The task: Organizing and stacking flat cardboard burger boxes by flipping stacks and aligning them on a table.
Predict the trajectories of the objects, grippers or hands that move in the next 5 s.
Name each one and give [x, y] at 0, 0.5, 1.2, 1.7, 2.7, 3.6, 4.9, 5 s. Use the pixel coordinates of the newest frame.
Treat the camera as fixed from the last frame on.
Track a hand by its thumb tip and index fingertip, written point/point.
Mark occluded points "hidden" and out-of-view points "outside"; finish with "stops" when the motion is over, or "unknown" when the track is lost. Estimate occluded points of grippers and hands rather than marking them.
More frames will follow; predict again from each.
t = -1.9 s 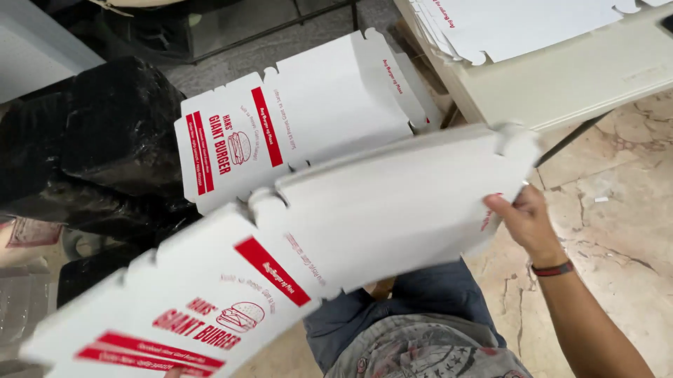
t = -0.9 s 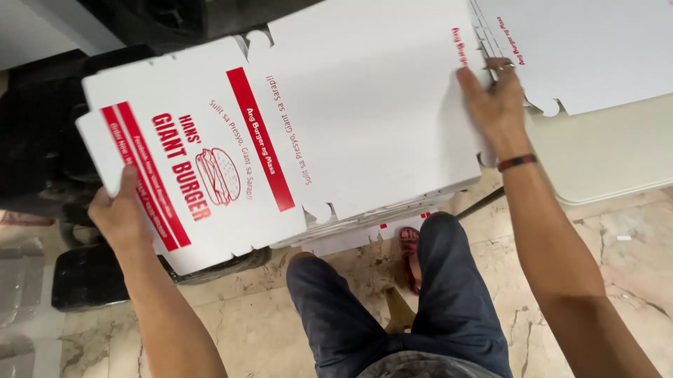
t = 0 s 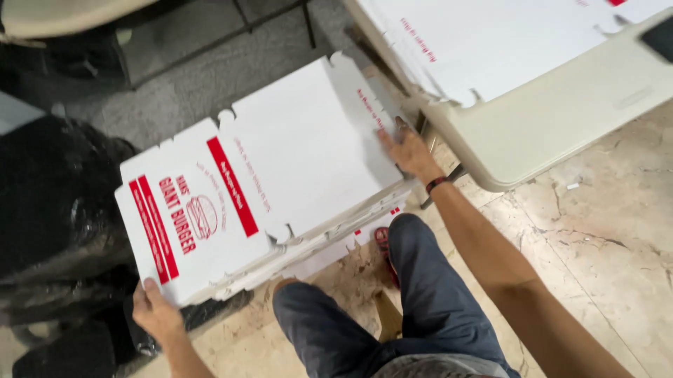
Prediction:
bundle of flat burger boxes: [494, 37] [494, 37] [494, 37] outside [497, 0] outside outside outside
left hand: [144, 280]/[136, 280] [389, 87]/[346, 86] [384, 9]/[342, 20] [370, 8]/[343, 7] outside [396, 28]/[363, 36] outside outside
right hand: [379, 136]/[398, 128] [559, 76]/[591, 66] [516, 45]/[567, 39] [522, 47]/[573, 46] [536, 45]/[578, 46] [532, 44]/[551, 45] [593, 34]/[592, 41] [631, 38]/[619, 39]

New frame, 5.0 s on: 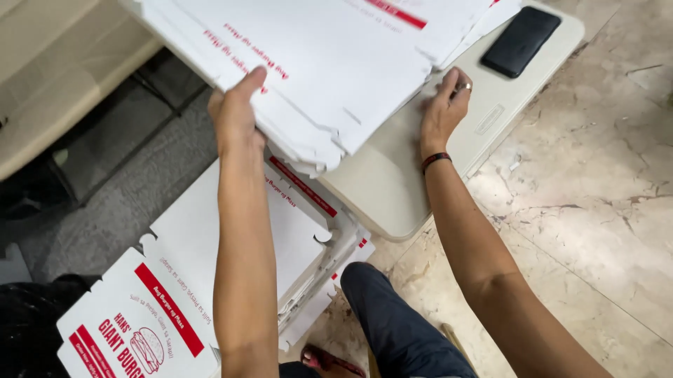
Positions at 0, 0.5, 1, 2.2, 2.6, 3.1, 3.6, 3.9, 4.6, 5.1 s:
bundle of flat burger boxes: [336, 47] [293, 214] [289, 211] [330, 91] [332, 103] [330, 98] [330, 87] [336, 80] outside outside
left hand: [262, 76]/[241, 68] [196, 322]/[204, 321] [203, 304]/[216, 298] [162, 176]/[120, 146] [152, 175]/[118, 149] [151, 178]/[137, 160] [166, 165]/[150, 146] [169, 180]/[169, 177] outside outside
right hand: [454, 71]/[452, 69] [415, 73]/[432, 61] [388, 80]/[411, 93] [627, 16]/outside outside outside outside [543, 22]/outside [344, 368]/[391, 362] [350, 338]/[369, 319]

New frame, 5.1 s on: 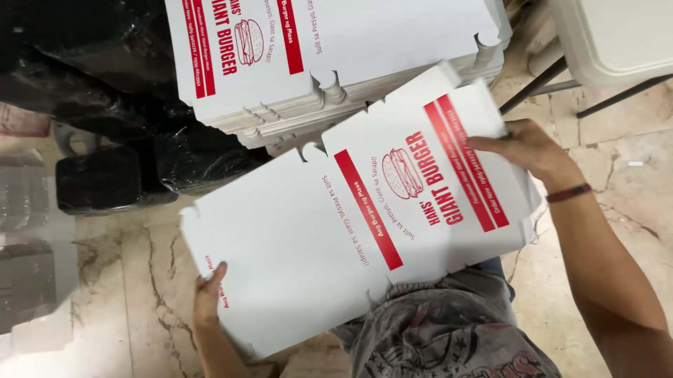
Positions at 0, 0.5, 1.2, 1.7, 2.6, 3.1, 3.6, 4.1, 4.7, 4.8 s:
bundle of flat burger boxes: [347, 215] [354, 221] [365, 206] [389, 261] [397, 328] [384, 306] [392, 301] [390, 288] stops
left hand: [224, 265]/[217, 270] [271, 229]/[245, 227] [282, 162]/[300, 194] [250, 275]/[288, 299] [247, 323]/[281, 336] [244, 335]/[280, 342] [248, 322]/[283, 335] [250, 310]/[282, 325] stops
right hand: [462, 145]/[479, 149] [453, 166]/[463, 160] [478, 195]/[467, 173] [487, 233]/[461, 199] [564, 303]/[524, 298] [480, 230]/[450, 219] [515, 276]/[464, 242] [507, 246]/[467, 232] [509, 261]/[470, 226] [499, 247]/[467, 220]

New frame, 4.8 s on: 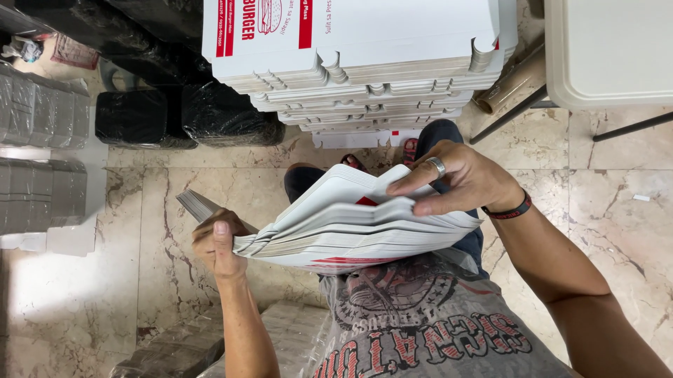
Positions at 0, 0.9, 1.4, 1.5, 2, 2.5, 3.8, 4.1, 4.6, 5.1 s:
bundle of flat burger boxes: [331, 231] [333, 232] [335, 228] [335, 227] [335, 227] [336, 224] [338, 220] [337, 220] [337, 221] [336, 214]
left hand: [222, 224]/[248, 246] [225, 221]/[248, 241] [227, 219]/[252, 240] [228, 220]/[253, 241] [228, 221]/[252, 241] [230, 218]/[253, 239] [236, 217]/[249, 242] stops
right hand: [414, 213]/[391, 185] [412, 206]/[390, 199] [413, 225]/[392, 200] [411, 225]/[390, 201] [415, 226]/[393, 200] [410, 194]/[384, 193] [423, 239]/[392, 191] [421, 229]/[394, 189] [406, 199]/[396, 191] [415, 240]/[388, 190]

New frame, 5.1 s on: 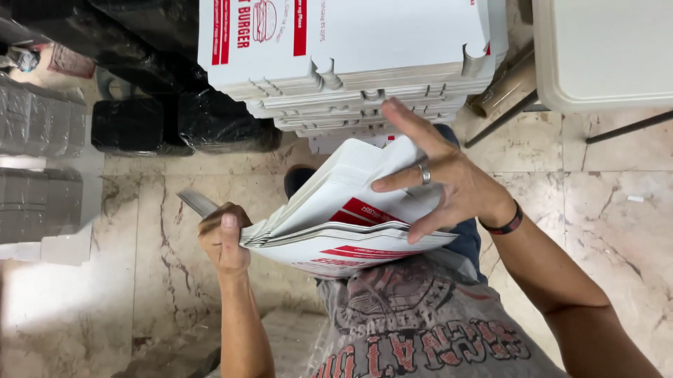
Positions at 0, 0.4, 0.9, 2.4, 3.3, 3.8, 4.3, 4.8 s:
bundle of flat burger boxes: [331, 220] [331, 222] [332, 225] [318, 204] [348, 206] [365, 203] [365, 203] [352, 199]
few flat burger boxes: hidden hidden hidden hidden hidden [384, 65] outside outside
left hand: [231, 220]/[236, 247] [230, 218]/[239, 245] [232, 216]/[240, 243] [263, 151]/[272, 185] [325, 135]/[307, 121] [226, 136]/[221, 106] outside [266, 99]/[248, 91]
right hand: [408, 245]/[380, 194] [403, 233]/[380, 190] [391, 203]/[383, 186] [427, 167]/[412, 171] [466, 162]/[465, 165] outside outside [502, 165]/[508, 161]

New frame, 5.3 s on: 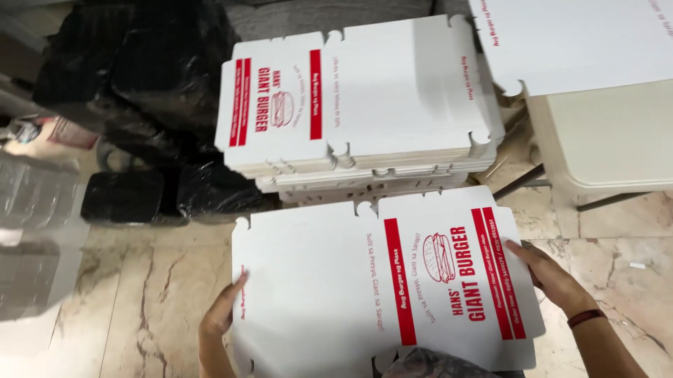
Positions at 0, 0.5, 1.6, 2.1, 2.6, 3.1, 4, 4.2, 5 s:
bundle of flat burger boxes: [373, 283] [338, 247] [343, 102] [337, 91] stops
few flat burger boxes: [589, 37] [589, 37] [589, 37] [589, 37] outside [621, 10] [470, 73] [479, 59] outside
left hand: [246, 273]/[256, 274] [187, 249]/[182, 266] [246, 104]/[221, 101] outside/[425, 6] [535, 32]/[500, 28] [475, 26]/[459, 21] [358, 61]/[354, 64] [353, 63]/[341, 55] outside
right hand: [502, 240]/[492, 256] [513, 220]/[505, 223] [474, 81]/[492, 93] [605, 117]/[635, 94] [657, 64]/outside outside [649, 27]/outside outside outside

